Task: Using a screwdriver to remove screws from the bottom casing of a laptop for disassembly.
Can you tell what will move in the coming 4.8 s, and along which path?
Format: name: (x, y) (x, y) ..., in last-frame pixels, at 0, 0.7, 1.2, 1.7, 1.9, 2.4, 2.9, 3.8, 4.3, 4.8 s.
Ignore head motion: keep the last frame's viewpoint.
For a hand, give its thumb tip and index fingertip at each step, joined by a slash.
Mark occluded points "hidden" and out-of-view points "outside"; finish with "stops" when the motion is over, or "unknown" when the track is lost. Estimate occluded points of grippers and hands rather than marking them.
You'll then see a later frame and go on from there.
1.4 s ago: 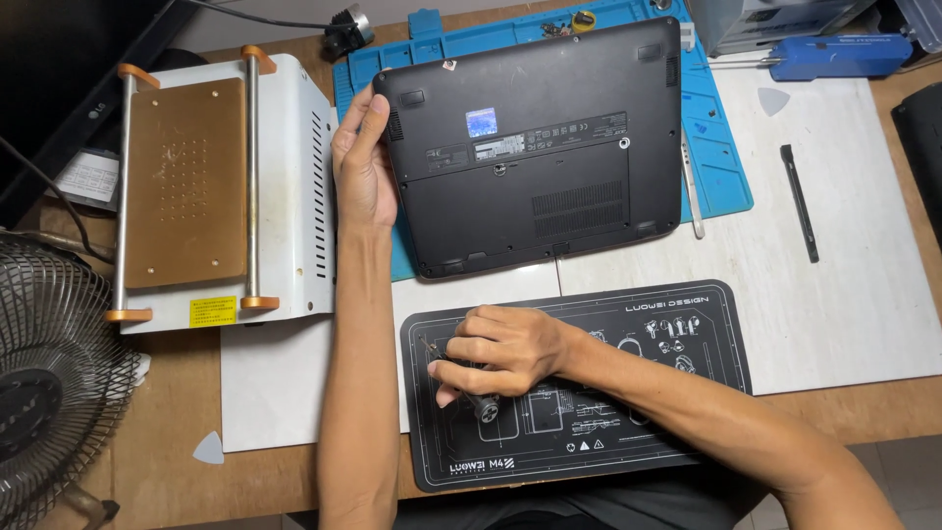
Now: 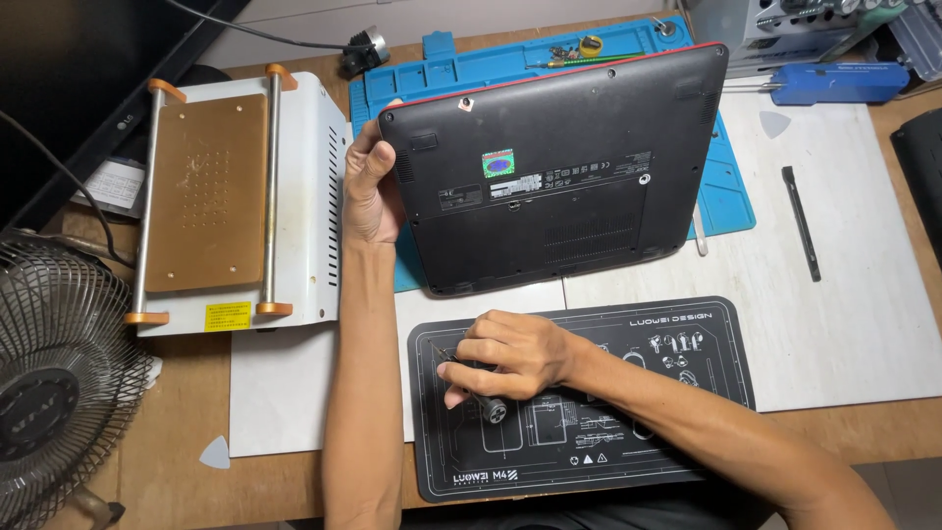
precision screwdriver: (480, 397) (479, 391) (477, 380) (477, 378) (477, 378) (479, 375) (574, 226) (541, 262) (521, 279) (528, 265)
left hand: (391, 141)/(397, 108) (387, 119)/(397, 97) (388, 117)/(397, 98) (387, 118)/(397, 97) (388, 119)/(398, 98) (396, 122)/(401, 102) stops
right hand: (440, 395)/(449, 373) (441, 393)/(447, 363) (439, 380)/(446, 353) (442, 375)/(445, 353) (443, 374)/(444, 354) (445, 371)/(444, 343) (560, 234)/(587, 187) (541, 270)/(558, 273) (513, 282)/(532, 283) (528, 273)/(542, 271)

